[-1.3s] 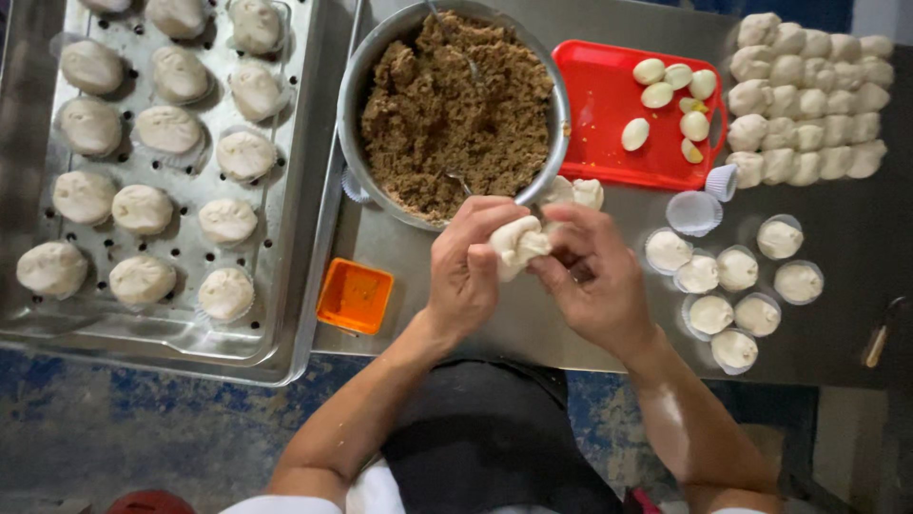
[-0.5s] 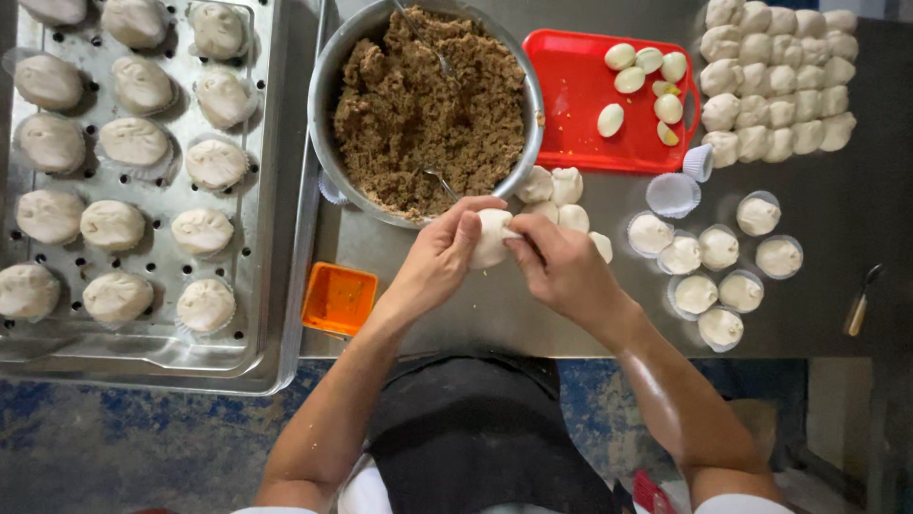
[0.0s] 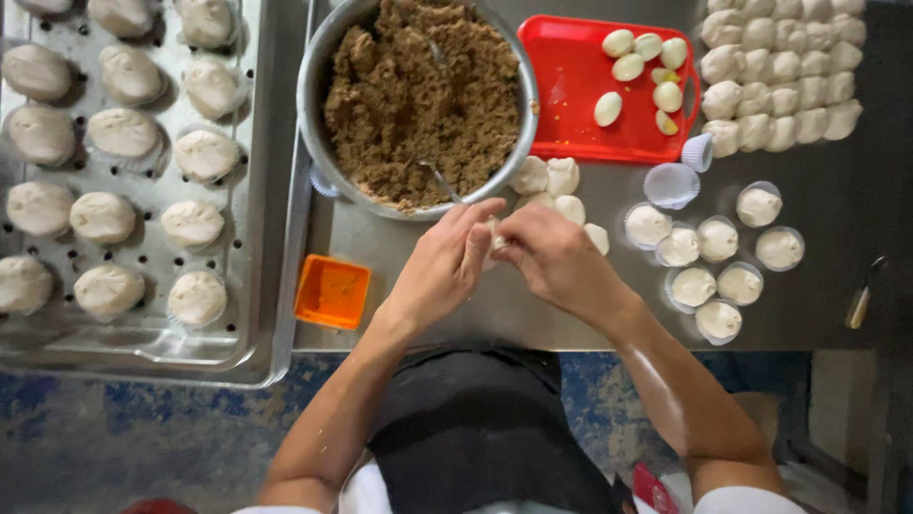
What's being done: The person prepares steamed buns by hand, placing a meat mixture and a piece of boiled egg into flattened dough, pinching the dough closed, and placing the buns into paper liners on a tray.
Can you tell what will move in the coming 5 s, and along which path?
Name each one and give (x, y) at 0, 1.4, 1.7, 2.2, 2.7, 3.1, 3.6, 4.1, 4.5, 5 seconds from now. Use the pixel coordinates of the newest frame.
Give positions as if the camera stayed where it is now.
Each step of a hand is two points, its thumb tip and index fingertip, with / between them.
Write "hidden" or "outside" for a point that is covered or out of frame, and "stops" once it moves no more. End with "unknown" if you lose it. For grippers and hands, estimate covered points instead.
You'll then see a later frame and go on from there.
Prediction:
white filled bun: (495, 240) (691, 232) (763, 247) (828, 307) stops
white bun dough: (595, 238) (595, 238) (595, 238) (595, 238) (593, 273) (478, 302) (442, 311) (421, 284) (390, 256) (388, 253)
metal spoon: (439, 178) (439, 178) (439, 178) (439, 178) (439, 178) (439, 178) (439, 178) (447, 180) (451, 187) (456, 196)
white paper liner: hidden (680, 226) (761, 250) (827, 310) stops
left hand: (485, 229)/(496, 204) (642, 206)/(657, 216) (767, 232)/(757, 225) (885, 338)/outside (491, 251)/(501, 221) (454, 211)/(520, 169) (377, 218)/(416, 181) (415, 276)/(427, 268) (384, 249)/(387, 237) (381, 245)/(386, 233)
right hand: (499, 254)/(503, 237) (704, 247)/(702, 212) (758, 273)/(782, 251) (751, 254)/(759, 236) (627, 263)/(616, 254) (476, 240)/(488, 164) (446, 281)/(447, 242) (443, 197)/(459, 192) (454, 194)/(456, 198) (471, 191)/(465, 197)

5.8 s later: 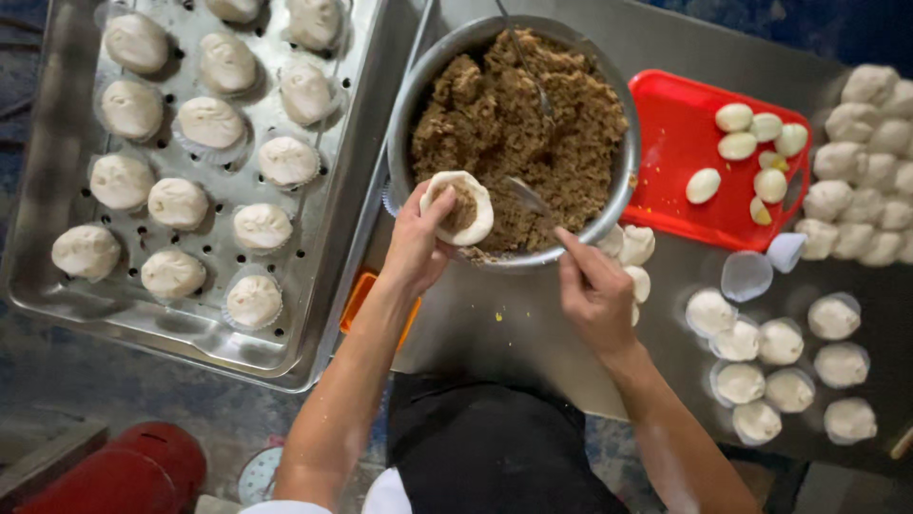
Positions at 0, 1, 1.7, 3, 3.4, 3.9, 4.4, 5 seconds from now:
white bun dough: (456, 208) (545, 268) outside (583, 382) (576, 388) (582, 399) (580, 386) (444, 372)
metal spoon: (534, 203) (548, 223) stops
peeled boiled egg: (702, 186) (707, 201) (524, 334) hidden hidden hidden hidden (533, 334)
boiled egg wedge: hidden hidden hidden (579, 356) (568, 356) (568, 360) (576, 357) (457, 341)
left hand: (448, 190)/(456, 180) (494, 257)/(493, 237) outside/(613, 486) (563, 347)/(565, 322) (562, 355)/(564, 323) (563, 372)/(572, 330) (569, 375)/(578, 334) (451, 359)/(452, 313)
right hand: (562, 260)/(558, 233) (693, 197)/(710, 183) (532, 344)/(542, 322) (579, 375)/(585, 349) (575, 384)/(573, 363) (604, 376)/(608, 360) (585, 384)/(595, 360) (471, 327)/(467, 303)

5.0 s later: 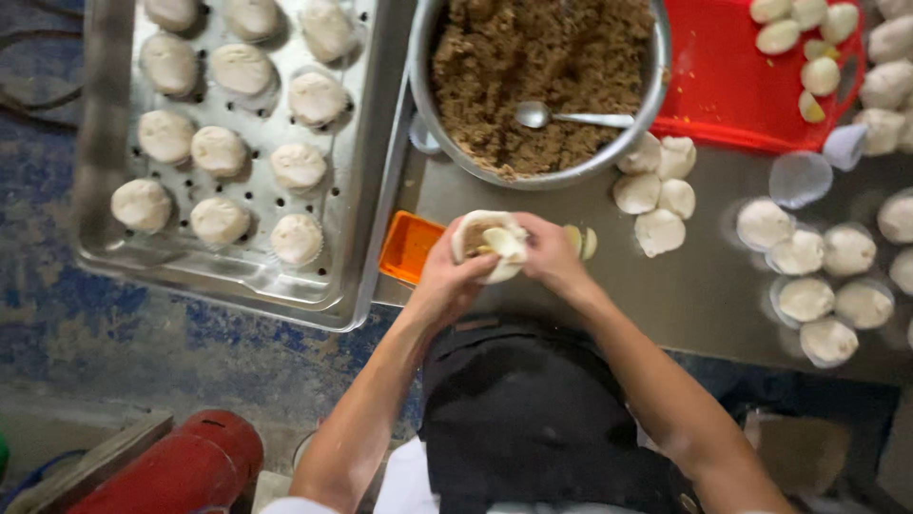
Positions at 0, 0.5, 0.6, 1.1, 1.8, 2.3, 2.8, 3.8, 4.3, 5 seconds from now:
white bun dough: (489, 246) (385, 282) (386, 273) (519, 246) (597, 281) (631, 309) (629, 351) (732, 340) (782, 337) (873, 424)
boiled egg wedge: (498, 241) (389, 278) (392, 271) (519, 242) hidden hidden hidden hidden hidden hidden
left hand: (493, 257)/(490, 216) (355, 286)/(368, 255) (358, 274)/(372, 248) (510, 249)/(517, 220) (600, 289)/(612, 255) (639, 317)/(653, 287) (634, 338)/(660, 315) (714, 337)/(742, 298) (774, 327)/(789, 283) (905, 468)/outside
right hand: (509, 245)/(503, 222) (417, 188)/(419, 181) (416, 204)/(420, 198) (559, 270)/(570, 242) (617, 303)/(630, 282) (642, 326)/(671, 311) (643, 352)/(659, 339) (723, 361)/(760, 343) (757, 364)/(800, 345) (881, 435)/outside

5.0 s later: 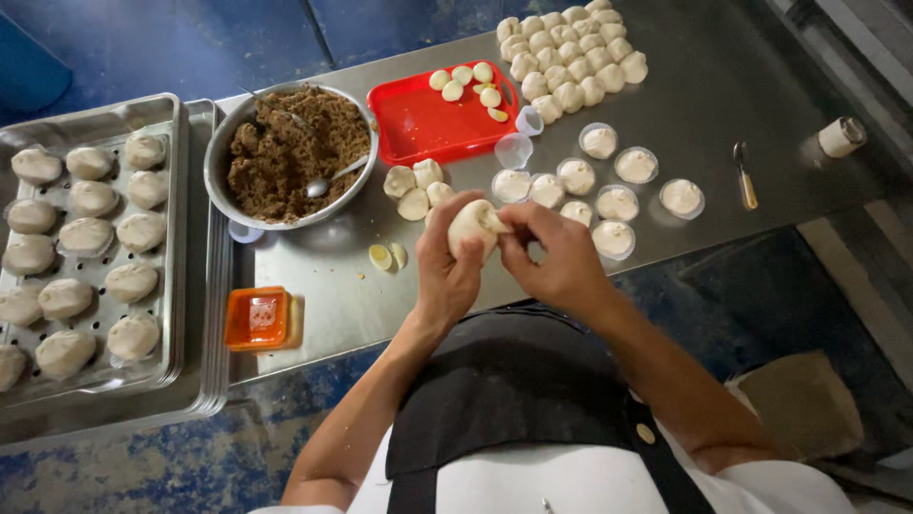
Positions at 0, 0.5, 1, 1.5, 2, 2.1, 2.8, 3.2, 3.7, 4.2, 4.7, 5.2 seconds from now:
white bun dough: (475, 230) (508, 263) (523, 287) (504, 285) (476, 258) (482, 246) (509, 240) (537, 222) (552, 224) (544, 241) (539, 199) (517, 228)
white paper liner: (514, 150) (514, 150) (514, 150) (514, 150) (514, 150) (514, 150) (514, 150) (514, 150) (514, 150) (514, 150) (514, 150) (540, 158)
left hand: (472, 231)/(477, 199) (501, 230)/(533, 234) (511, 271)/(527, 273) (500, 265)/(505, 262) (449, 232)/(482, 249) (430, 228)/(472, 246) (481, 222)/(510, 226) (507, 214)/(537, 220) (525, 207)/(543, 222) (515, 219)/(546, 228) (492, 222)/(498, 229) (483, 207)/(507, 215)
right hand: (502, 240)/(501, 216) (529, 269)/(531, 250) (537, 291)/(538, 279) (516, 289)/(516, 281) (483, 271)/(488, 228) (481, 260)/(483, 232) (513, 238)/(507, 225) (543, 225)/(538, 204) (556, 219)/(555, 207) (559, 226)/(559, 200) (541, 216)/(543, 192) (522, 235)/(528, 215)

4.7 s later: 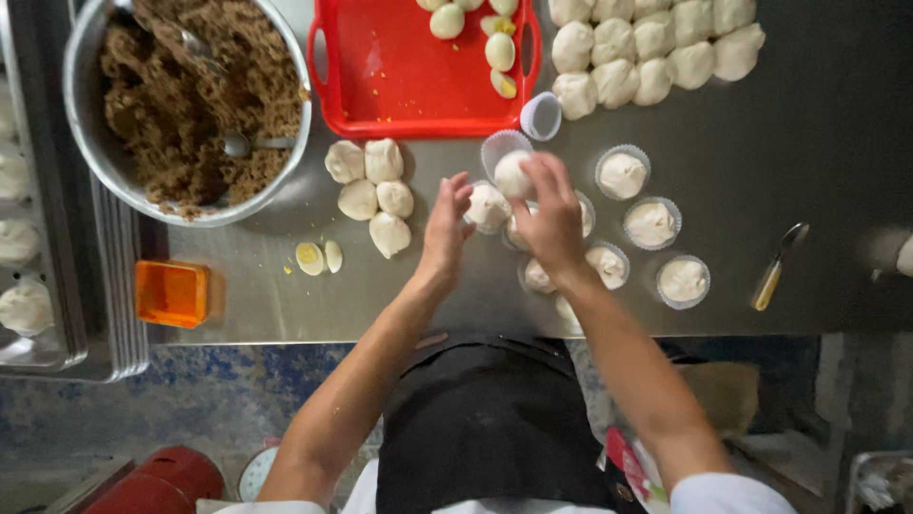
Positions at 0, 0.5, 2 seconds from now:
white bun dough: (515, 174) (479, 202) (636, 268)
white paper liner: (504, 151) (475, 193) (634, 270)
left hand: (443, 187)/(463, 178) (433, 161)/(477, 162) (504, 493)/(531, 473)
right hand: (512, 200)/(523, 166) (478, 223)/(496, 190) (619, 276)/(650, 265)

